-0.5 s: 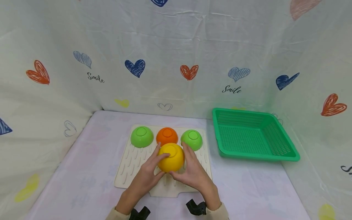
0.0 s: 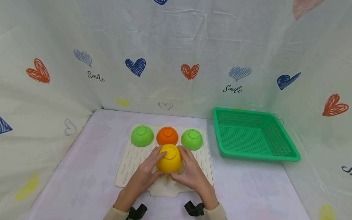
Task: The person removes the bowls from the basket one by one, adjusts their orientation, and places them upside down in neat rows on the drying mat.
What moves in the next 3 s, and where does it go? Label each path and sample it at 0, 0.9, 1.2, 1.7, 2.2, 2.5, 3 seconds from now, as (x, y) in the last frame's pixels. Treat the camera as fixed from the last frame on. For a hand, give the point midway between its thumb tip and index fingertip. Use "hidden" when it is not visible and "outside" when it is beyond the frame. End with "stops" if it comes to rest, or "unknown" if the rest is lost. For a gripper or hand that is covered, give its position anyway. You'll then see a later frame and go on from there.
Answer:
yellow plastic bowl: (169, 159) (158, 161) (150, 163) (141, 162) (137, 162) stops
left hand: (163, 166) (150, 165) (141, 165) (131, 164) (128, 164) (127, 165) (125, 167)
right hand: (171, 161) (163, 164) (154, 164) (143, 163) (140, 163) (139, 164) (137, 165)

